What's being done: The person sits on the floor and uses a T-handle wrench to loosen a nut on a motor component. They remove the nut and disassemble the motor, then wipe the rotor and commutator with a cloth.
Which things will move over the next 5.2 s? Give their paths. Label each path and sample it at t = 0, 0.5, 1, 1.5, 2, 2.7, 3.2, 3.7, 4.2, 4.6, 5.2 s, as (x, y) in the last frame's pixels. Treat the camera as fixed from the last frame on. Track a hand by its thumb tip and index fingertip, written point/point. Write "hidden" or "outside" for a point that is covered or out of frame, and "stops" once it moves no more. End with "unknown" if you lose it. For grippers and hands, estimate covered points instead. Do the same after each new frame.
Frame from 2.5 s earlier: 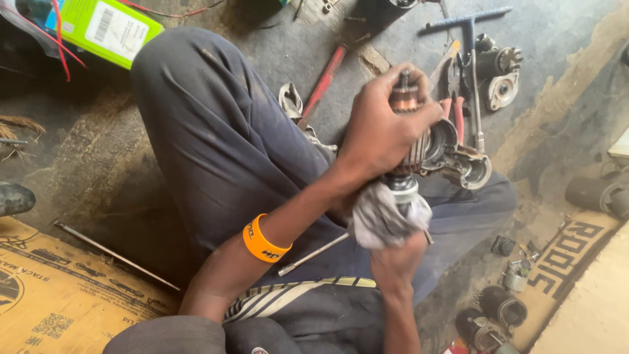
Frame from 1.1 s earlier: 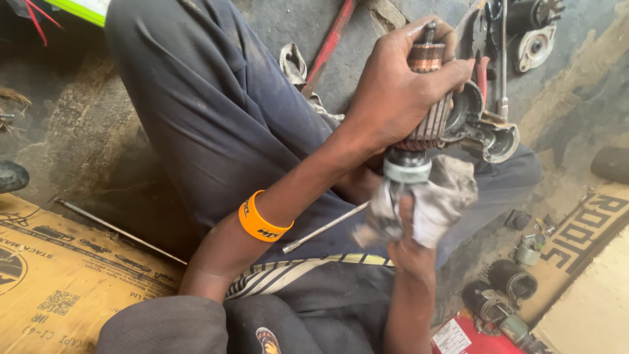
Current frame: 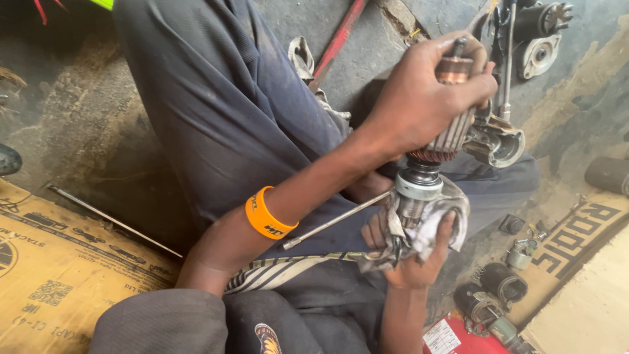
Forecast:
copper-wound motor rotor: (442, 133) (436, 118) (437, 118) (440, 127) (443, 153) (442, 150) (456, 158) (456, 160) (474, 132) (468, 192) (456, 152)
dirty grey cloth: (428, 222) (490, 249) (493, 213) (457, 188) (409, 197) (424, 225) (392, 231) (426, 246) (428, 201) (431, 275) (482, 239)
left hand: (493, 82)/(477, 83) (471, 51)/(471, 58) (478, 59)/(465, 65) (491, 72)/(474, 72) (498, 116)/(483, 106) (498, 96)/(496, 90) (518, 117)/(508, 112) (510, 120)/(513, 109) (510, 126)/(498, 115) (532, 161)/(526, 159) (517, 104)/(520, 95)
right hand: (449, 220)/(401, 203) (461, 247)/(474, 228) (487, 242)/(484, 215) (480, 216)/(462, 185) (392, 206)/(399, 178) (422, 234)/(406, 194) (392, 219)/(389, 201) (449, 233)/(414, 208) (410, 207)/(423, 176) (425, 239)/(407, 249) (476, 227)/(492, 202)

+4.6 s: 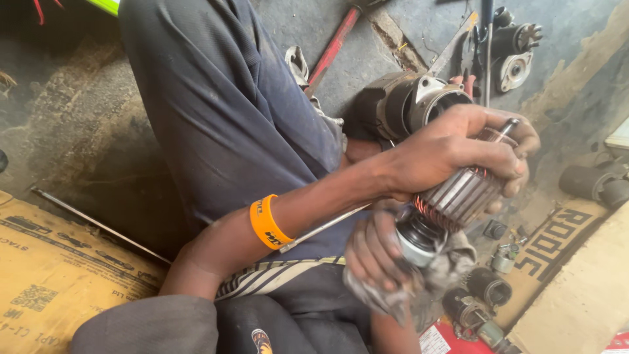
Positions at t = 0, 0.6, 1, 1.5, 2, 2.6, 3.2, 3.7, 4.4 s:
copper-wound motor rotor: (456, 194) (444, 156) (439, 157) (433, 164) (442, 182) (433, 158) (443, 184) (451, 133) (423, 142)
dirty grey cloth: (423, 275) (469, 242) (458, 231) (414, 250) (399, 230) (463, 219) (381, 245) (426, 198) (508, 214)
left hand: (513, 164)/(507, 163) (498, 111)/(501, 103) (490, 111)/(490, 102) (484, 122)/(488, 109) (491, 158)/(493, 150) (482, 109)/(480, 108) (495, 150)/(492, 150) (469, 123)/(467, 91) (461, 97)/(465, 91)
right hand: (416, 240)/(399, 250) (463, 230)/(477, 207) (474, 254)/(492, 207) (434, 264)/(464, 218) (403, 243)/(393, 208) (463, 224)/(456, 203) (415, 199)/(397, 197) (407, 192)/(411, 180) (532, 249)/(510, 225)

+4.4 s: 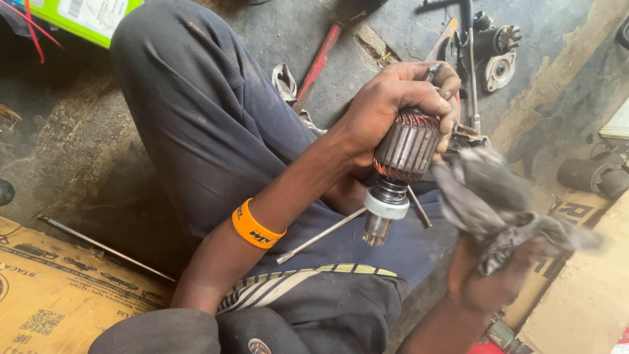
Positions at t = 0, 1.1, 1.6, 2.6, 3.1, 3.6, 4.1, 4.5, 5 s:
copper-wound motor rotor: (406, 148) (424, 165) (423, 165) (419, 162) (426, 149) (420, 164) (410, 162) (408, 178) (404, 147)
dirty grey cloth: (501, 211) (381, 207) (441, 213) (406, 228) (402, 218) (439, 207) (420, 213) (368, 251) (537, 208)
left hand: (438, 102)/(442, 96) (456, 122)/(463, 113) (460, 118)/(455, 123) (453, 119)/(450, 118) (451, 121)/(447, 119) (451, 118)/(458, 109) (433, 110)/(439, 109) (424, 126)/(426, 128) (429, 95)/(428, 89)
right hand: (527, 245)/(504, 222) (442, 216)/(418, 189) (426, 214)/(435, 195) (377, 225)/(428, 200) (383, 210)/(413, 200) (450, 212)/(432, 188) (440, 220)/(414, 194) (410, 229)/(383, 209) (551, 244)/(555, 196)

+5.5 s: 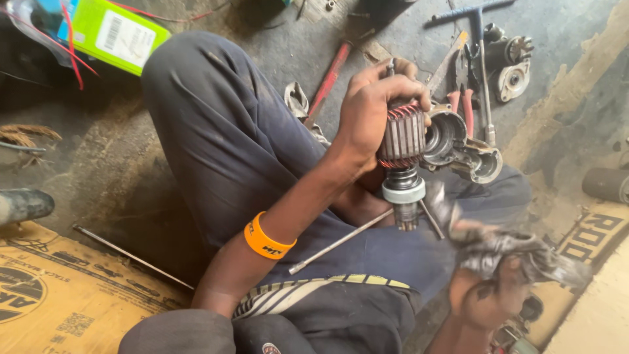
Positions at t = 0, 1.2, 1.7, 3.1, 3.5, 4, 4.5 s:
copper-wound motor rotor: (401, 138) (420, 174) (420, 165) (425, 187) (418, 172) (424, 176) (427, 177)
dirty grey cloth: (506, 251) (380, 220) (491, 224) (406, 268) (457, 239) (420, 247) (420, 248)
left hand: (414, 85)/(410, 80) (440, 122)/(444, 119) (441, 116)/(439, 114) (458, 140)/(458, 139) (443, 126)/(439, 121) (457, 131)/(445, 136) (460, 134)/(454, 134)
right hand: (503, 256)/(493, 236) (441, 225)/(412, 200) (496, 252)/(504, 221) (428, 219)/(399, 208) (461, 223)/(473, 218) (436, 215)/(443, 208) (438, 211)/(446, 202)

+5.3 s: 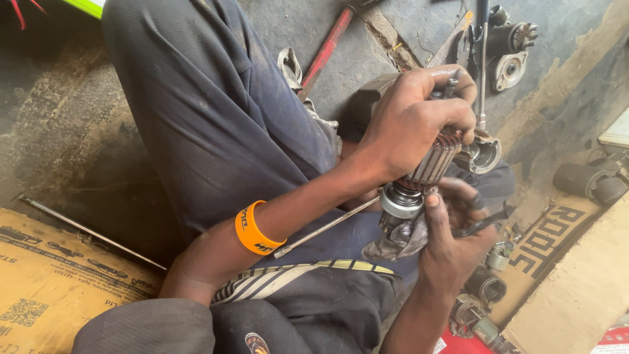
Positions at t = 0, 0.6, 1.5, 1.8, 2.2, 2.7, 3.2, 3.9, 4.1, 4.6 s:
copper-wound motor rotor: (429, 161) (435, 151) (420, 157) (420, 158) (416, 151) (405, 152) (416, 146) (419, 147) (418, 147) (424, 151)
dirty grey cloth: (405, 236) (395, 237) (427, 230) (426, 224) (430, 221) (439, 192) (433, 221) (430, 207) (434, 202) (433, 209)
left hand: (468, 114)/(463, 116) (475, 129)/(471, 118) (459, 111)/(453, 140) (459, 112)/(449, 129) (446, 104)/(456, 101) (419, 96)/(424, 100) (447, 95)/(448, 94) (456, 93)/(445, 99) (458, 90)/(446, 101) (466, 104)/(452, 104)
right hand: (431, 195)/(437, 187) (415, 202)/(425, 189) (430, 208)/(458, 194) (429, 202)/(457, 192) (425, 196)/(456, 195) (395, 196)/(417, 182) (442, 206)/(452, 194) (428, 185)/(440, 173) (427, 186)/(444, 176) (417, 196)/(429, 189)

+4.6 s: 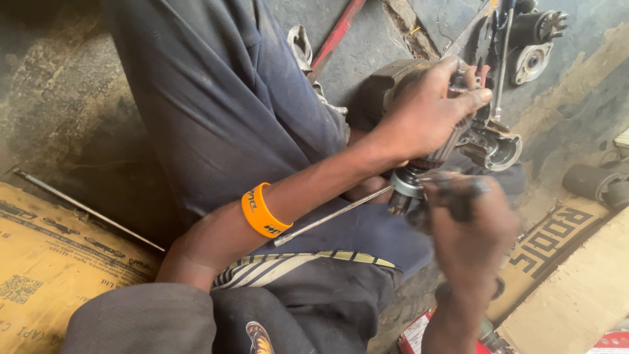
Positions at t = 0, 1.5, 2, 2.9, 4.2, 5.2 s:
copper-wound motor rotor: (436, 143) (457, 99) (441, 122) (434, 121) (435, 111) (438, 101)
dirty grey cloth: (442, 204) (425, 247) (439, 211) (447, 209) (424, 242) (423, 223)
left hand: (486, 94)/(471, 94) (490, 103)/(487, 71) (505, 88)/(490, 61) (491, 88)/(483, 61) (482, 58)/(491, 67) (430, 46)/(466, 65)
right hand: (426, 189)/(440, 183) (442, 219)/(449, 208) (452, 183)/(482, 178) (475, 188)/(488, 179) (483, 203)/(465, 179) (477, 207)/(491, 163)

